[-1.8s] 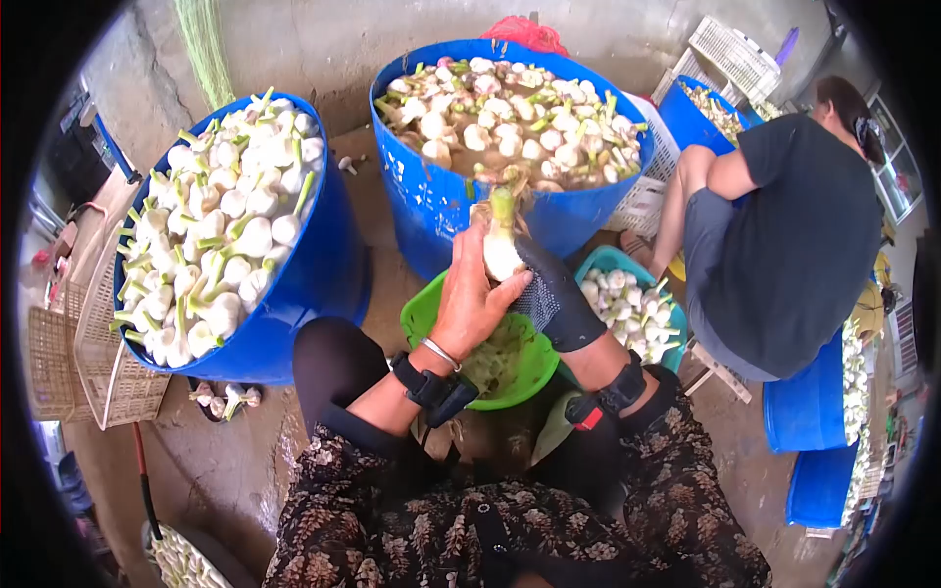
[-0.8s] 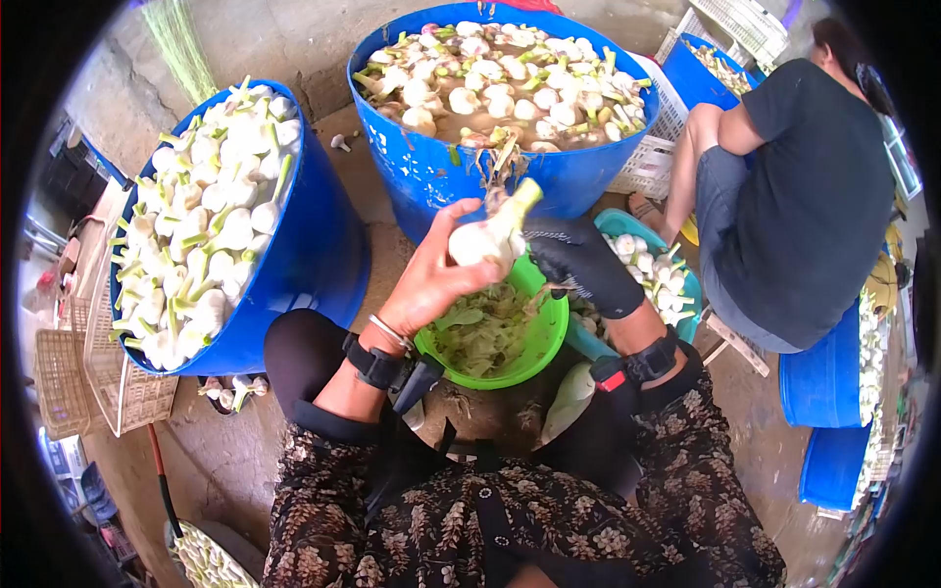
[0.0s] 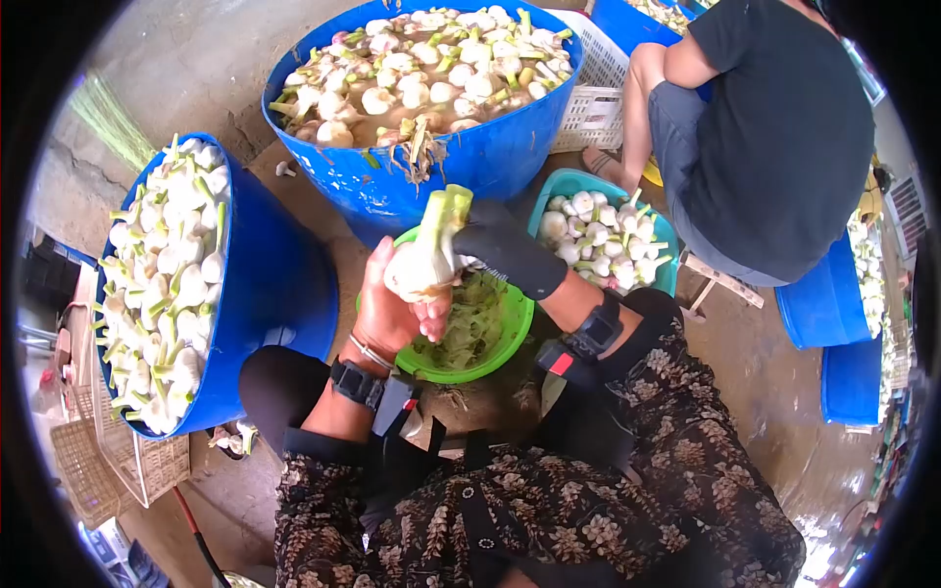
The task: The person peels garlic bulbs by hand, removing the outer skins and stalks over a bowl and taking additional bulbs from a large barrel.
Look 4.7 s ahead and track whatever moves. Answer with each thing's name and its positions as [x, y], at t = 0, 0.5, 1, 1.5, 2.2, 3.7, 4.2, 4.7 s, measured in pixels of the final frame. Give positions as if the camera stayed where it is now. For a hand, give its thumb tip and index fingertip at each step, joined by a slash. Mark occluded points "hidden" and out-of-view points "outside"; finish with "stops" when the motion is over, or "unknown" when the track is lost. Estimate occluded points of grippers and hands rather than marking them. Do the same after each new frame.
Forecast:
large garlic bulb with green stalk: [421, 265] [408, 247] [400, 271] [404, 264] [372, 249] [200, 186] hidden hidden
left hand: [379, 233]/[452, 276] [423, 251]/[411, 209] [405, 300]/[401, 225] [416, 254]/[424, 236] [397, 255]/[380, 247] [176, 195]/[177, 190] [328, 185]/[334, 182] [366, 161]/[373, 156]
right hand: [450, 238]/[435, 233] [470, 215]/[453, 205] [438, 250]/[428, 207] [431, 292]/[421, 269] [452, 232]/[445, 215] [436, 302]/[434, 293] [434, 246]/[419, 238] [379, 55]/[373, 53]

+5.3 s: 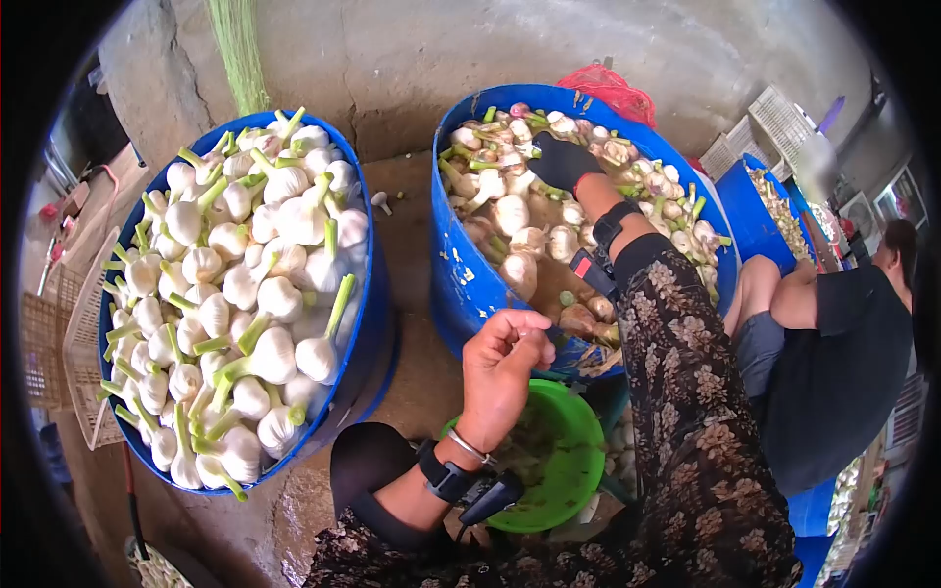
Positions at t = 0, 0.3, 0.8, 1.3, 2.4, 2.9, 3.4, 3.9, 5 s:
left hand: [537, 330]/[548, 325] [546, 335]/[557, 331] [558, 358]/[567, 358] [581, 376]/[588, 369] [635, 469]/[630, 408] [604, 422]/[638, 429] [603, 424]/[640, 452] [600, 414]/[630, 430] [595, 416]/[620, 410]
right hand: [531, 165]/[538, 140] [524, 181]/[523, 154] [679, 192]/[671, 182] [720, 239]/[718, 228] [638, 451]/[627, 427] [656, 444]/[649, 404] [649, 467]/[640, 428] [636, 453]/[630, 419] [645, 477]/[639, 459]

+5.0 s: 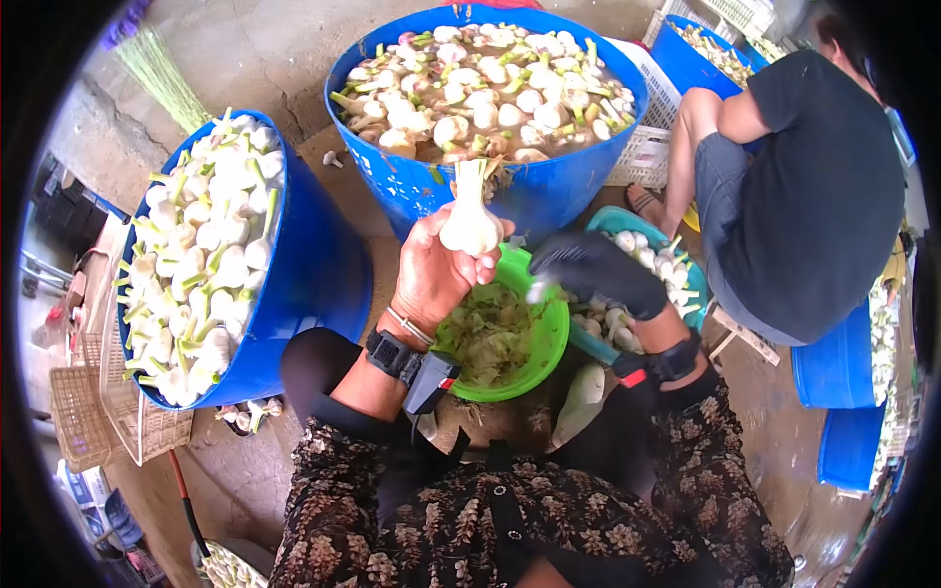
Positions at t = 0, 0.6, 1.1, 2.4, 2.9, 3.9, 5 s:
garlic bulb with thick stalk: [470, 223] [497, 260] [510, 257] [455, 287] [489, 290] [485, 308] [456, 271]
left hand: [445, 206]/[488, 205] [508, 262]/[509, 231] [507, 260]/[510, 226] [466, 317]/[455, 252] [488, 322]/[500, 252] [471, 328]/[485, 290] [457, 296]/[452, 251]
right hand: [553, 276]/[547, 262] [518, 244]/[517, 231] [536, 235]/[531, 230] [513, 289]/[504, 252] [526, 265]/[533, 257] [521, 304]/[519, 290] [508, 265]/[507, 252]

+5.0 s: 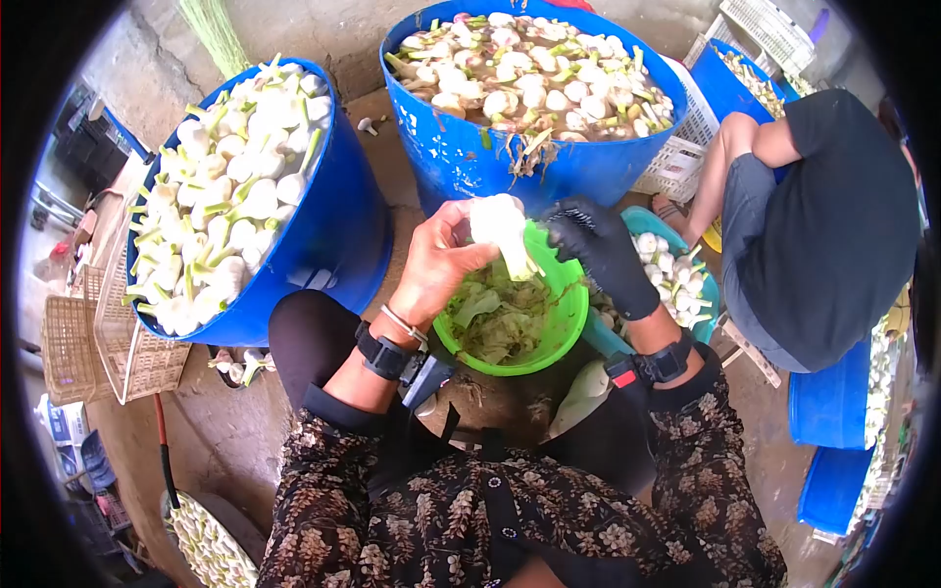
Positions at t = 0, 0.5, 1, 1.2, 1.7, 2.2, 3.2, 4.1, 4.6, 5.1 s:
garlic bulb with thick stalk: [498, 225] [523, 226] [463, 192] [470, 197] [524, 236] [576, 228] hidden hidden hidden hidden
small garlic bulb with thin stalk: hidden hidden hidden hidden hidden hidden hidden [536, 121] [518, 188] [517, 187]
left hand: [496, 249]/[496, 206] [516, 250]/[515, 212] [462, 210]/[468, 176] [474, 220]/[469, 183] [502, 239]/[503, 227] [499, 248]/[499, 236] [535, 297]/[546, 274] [513, 183]/[486, 129] [527, 214]/[505, 162] [522, 198]/[531, 183]
right hand: [550, 227]/[548, 216] [541, 229]/[551, 229] [526, 315]/[520, 296] [536, 259]/[532, 212] [537, 250]/[524, 227] [603, 237]/[578, 235] [657, 217]/[654, 209] [547, 86]/[553, 97] [540, 202]/[527, 180] [563, 190]/[548, 169]

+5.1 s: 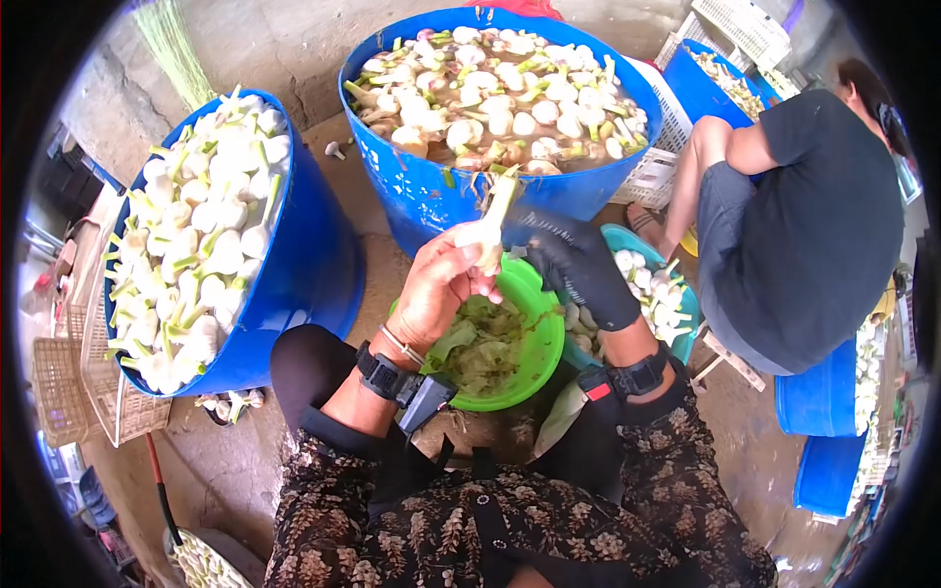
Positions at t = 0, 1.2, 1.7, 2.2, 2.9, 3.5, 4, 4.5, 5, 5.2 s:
small garlic bulb with thin stalk: [482, 240] [467, 274] [470, 279] [491, 283] [430, 287] [550, 276] hidden hidden hidden hidden
left hand: [487, 254]/[498, 231] [480, 279]/[478, 254] [485, 301]/[473, 246] [494, 303]/[493, 250] [420, 272]/[454, 234] [464, 281]/[465, 233] [377, 234]/[397, 224] [371, 240]/[393, 240] [396, 242]/[410, 237] [426, 252]/[403, 207]
right hand: [531, 239]/[515, 214] [503, 278]/[489, 275] [515, 295]/[511, 257] [519, 284]/[525, 270] [507, 308]/[502, 299] [556, 292]/[548, 252] [498, 194]/[460, 179] [513, 336]/[497, 324] [495, 157]/[497, 142] [489, 134]/[492, 124]

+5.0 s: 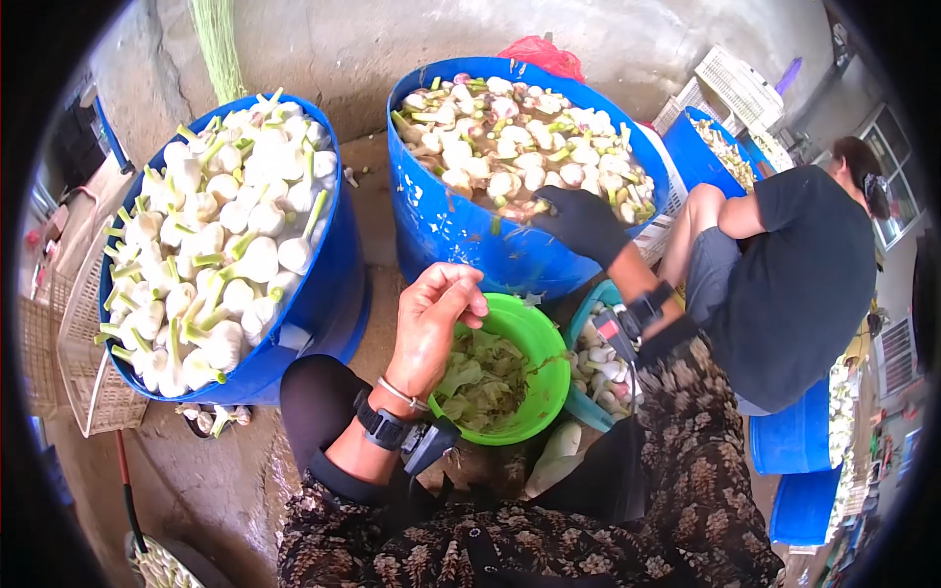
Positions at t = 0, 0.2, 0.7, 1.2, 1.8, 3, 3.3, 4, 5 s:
pinkish garlic bulb with stalk: [522, 210] [521, 198] [518, 304] [532, 305] [539, 325] [538, 336] [549, 353] [537, 327] [499, 329]
left hand: [467, 279]/[478, 276] [483, 291]/[467, 247] [542, 333]/[521, 281] [546, 327]/[535, 280] [557, 346]/[542, 299] [547, 338]/[549, 311] [549, 365]/[550, 311] [536, 345]/[546, 304] [483, 304]/[516, 300]
right hand: [542, 213]/[544, 200] [545, 193]/[547, 184] [563, 307]/[546, 285] [561, 315]/[547, 298] [564, 317]/[548, 304] [572, 313]/[556, 301] [574, 301]/[569, 289] [562, 332]/[566, 319] [550, 386]/[543, 378]

